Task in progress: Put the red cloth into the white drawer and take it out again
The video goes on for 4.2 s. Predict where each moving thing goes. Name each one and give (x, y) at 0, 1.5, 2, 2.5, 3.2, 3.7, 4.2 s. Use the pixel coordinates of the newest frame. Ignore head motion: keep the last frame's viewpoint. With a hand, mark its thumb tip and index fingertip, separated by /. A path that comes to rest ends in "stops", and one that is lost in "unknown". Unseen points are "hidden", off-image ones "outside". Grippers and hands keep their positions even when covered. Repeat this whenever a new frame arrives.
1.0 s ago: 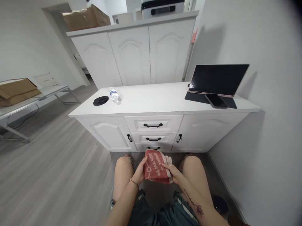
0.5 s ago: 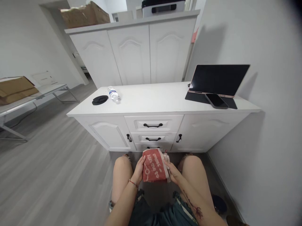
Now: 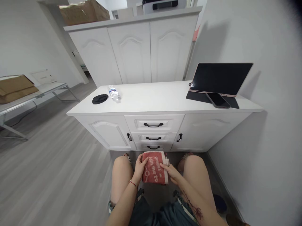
red cloth with white lettering: (155, 168) hidden (174, 169) (184, 149) (178, 126) (158, 134) (142, 140)
white drawer with black handle: (153, 123) (153, 123) (154, 136) (153, 144) (155, 148) (155, 149) (154, 155)
left hand: (149, 158)/(146, 155) (151, 126)/(150, 128) (151, 140)/(151, 142) (151, 148)/(152, 150) (151, 152)/(152, 153) (150, 153)/(153, 155) (151, 159)/(153, 161)

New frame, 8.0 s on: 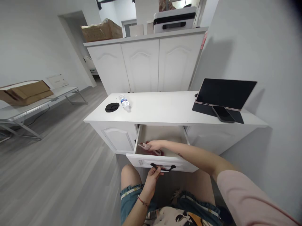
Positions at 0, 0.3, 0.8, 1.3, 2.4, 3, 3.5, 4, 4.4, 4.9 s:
red cloth with white lettering: (151, 149) (157, 141) (219, 137) (194, 144) (149, 144) (147, 150) (166, 148) (185, 151) (185, 153) (176, 159)
white drawer with black handle: (163, 163) (164, 161) (163, 154) (163, 149) hidden (164, 149) stops
left hand: (160, 167)/(162, 169) (161, 164)/(162, 166) (160, 157)/(161, 160) (160, 152)/(161, 154) unknown
right hand: (150, 151)/(148, 151) (160, 140)/(155, 136) (224, 133)/(222, 130) (186, 151)/(184, 145) (144, 153)/(139, 150) (143, 157)/(138, 155) (161, 158)/(155, 155) (182, 158)/(174, 153) (181, 160)/(177, 152) (175, 156)/(178, 154)

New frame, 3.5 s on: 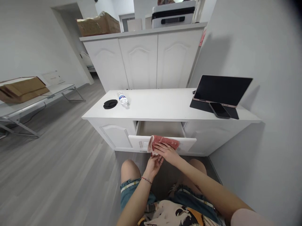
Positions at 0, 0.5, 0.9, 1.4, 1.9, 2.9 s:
red cloth with white lettering: (163, 144) (182, 146) (182, 148) (173, 154) (150, 153) (153, 148)
left hand: (160, 156)/(156, 154) (158, 148)/(156, 152) (158, 149)/(157, 152) (158, 149)/(156, 151) (145, 157)/(145, 157) (146, 157)/(146, 158)
right hand: (159, 153)/(153, 150) (179, 153)/(171, 148) (178, 155)/(174, 148) (173, 152)/(175, 149) (155, 149)/(156, 150) (162, 153)/(161, 144)

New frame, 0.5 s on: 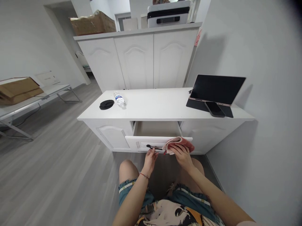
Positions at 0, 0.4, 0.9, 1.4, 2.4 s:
red cloth with white lettering: (179, 145) (179, 147) (170, 153) (147, 153) (151, 148)
left hand: (155, 148)/(154, 152) (155, 149)/(154, 152) (155, 149)/(153, 151) (142, 157)/(143, 158) (143, 158)/(143, 158)
right hand: (176, 152)/(168, 148) (175, 154)/(171, 147) (170, 151)/(172, 148) (153, 149)/(153, 150) (159, 153)/(158, 144)

